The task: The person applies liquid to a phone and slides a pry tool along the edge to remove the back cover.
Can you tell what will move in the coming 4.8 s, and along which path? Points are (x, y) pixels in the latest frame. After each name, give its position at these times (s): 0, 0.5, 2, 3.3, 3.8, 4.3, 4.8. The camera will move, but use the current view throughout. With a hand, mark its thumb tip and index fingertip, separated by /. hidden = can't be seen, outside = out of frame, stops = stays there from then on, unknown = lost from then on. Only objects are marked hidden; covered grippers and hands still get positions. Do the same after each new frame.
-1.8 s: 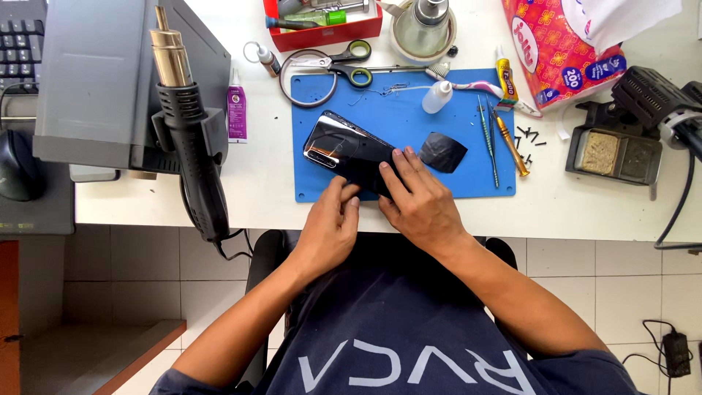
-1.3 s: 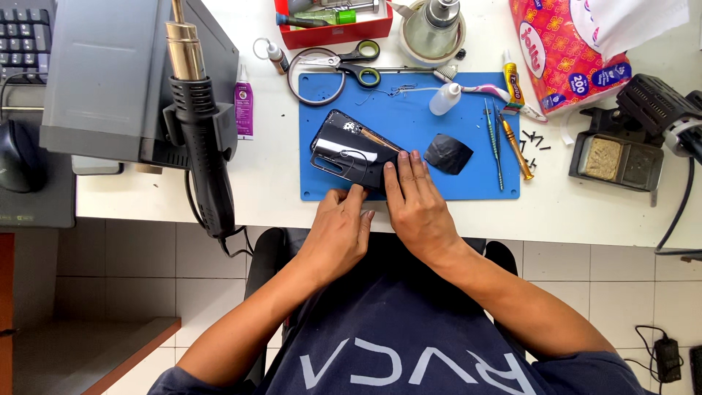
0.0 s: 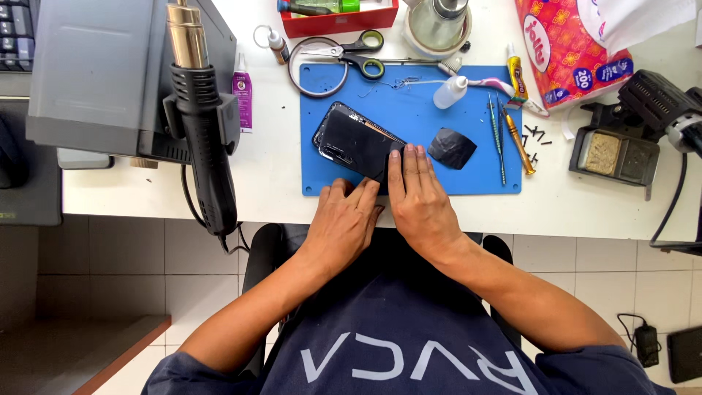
black smartphone body: (362, 151) (370, 140) (379, 132) stops
glossy black phone back cover: (365, 146) (388, 123) (389, 120) (394, 116) stops
left hand: (379, 208)/(375, 187) (384, 173)/(369, 148) (420, 170)/(424, 163) (418, 166)/(421, 158) (423, 162)/(421, 149) stops
right hand: (401, 185)/(393, 156) (423, 159)/(414, 136) (443, 151)/(423, 149) (452, 154)/(432, 142) (444, 155)/(449, 138) (456, 153)/(470, 147) (446, 159)/(448, 159)

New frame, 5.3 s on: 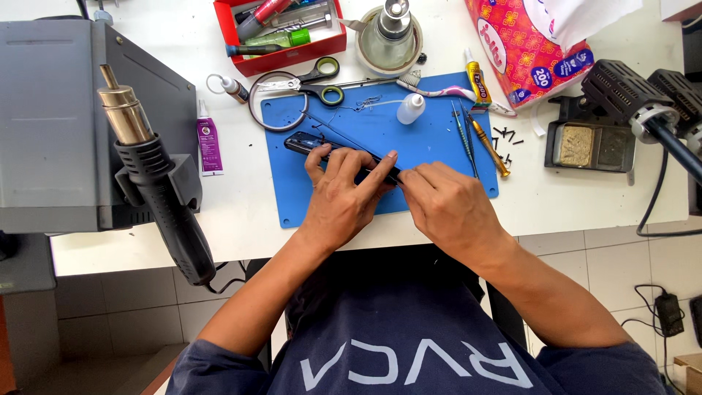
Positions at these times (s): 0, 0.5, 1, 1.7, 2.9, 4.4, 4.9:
thin black pry card: (400, 179) (404, 183) (410, 182) (411, 183) (407, 176) (403, 181) (417, 186)
left hand: (389, 181)/(395, 155) (390, 183)/(394, 156) (392, 183)/(394, 171) (394, 182)/(401, 171) (396, 183)/(407, 176) (395, 168)/(390, 179) (394, 167)/(393, 175)

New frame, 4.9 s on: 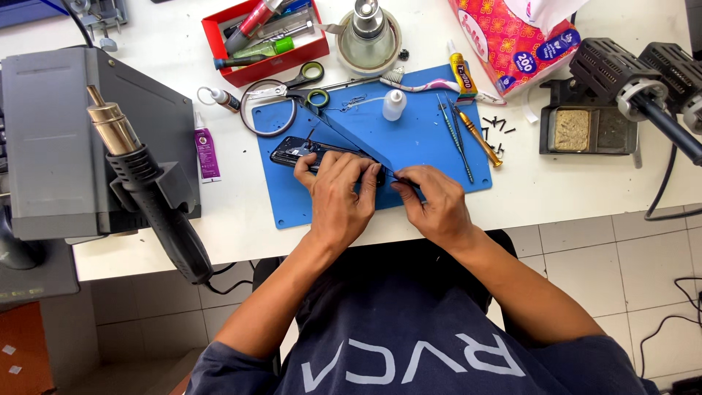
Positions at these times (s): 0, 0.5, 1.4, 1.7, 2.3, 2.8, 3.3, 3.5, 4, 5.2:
glossy black phone back cover: (349, 137) (364, 137) (362, 133) (364, 133) (349, 129) (350, 134) (335, 137) (335, 137) (334, 141) (343, 140)
left hand: (375, 163)/(376, 171) (375, 161)/(374, 170) (374, 161)/(373, 170) (372, 161)/(371, 170) (372, 162)/(372, 164) (373, 170)/(375, 162) (376, 191)/(370, 179) (375, 192)/(372, 179) (378, 194)/(378, 165) (364, 203)/(357, 174)
right hand: (395, 178)/(398, 172) (394, 170)/(393, 170) (397, 168)/(393, 171) (402, 168)/(399, 172) (379, 171)/(372, 151) (383, 169)/(373, 151) (388, 172)/(378, 157) (389, 167)/(380, 154) (387, 155)/(388, 155) (389, 155)/(397, 163)

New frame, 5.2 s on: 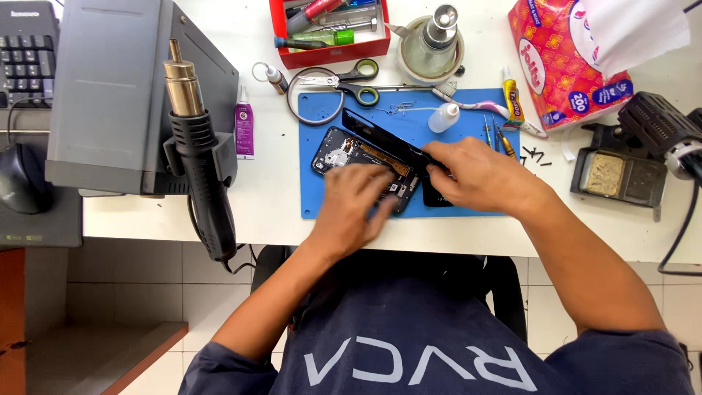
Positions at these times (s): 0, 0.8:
left hand: (400, 207)/(397, 177) (343, 154)/(347, 151)

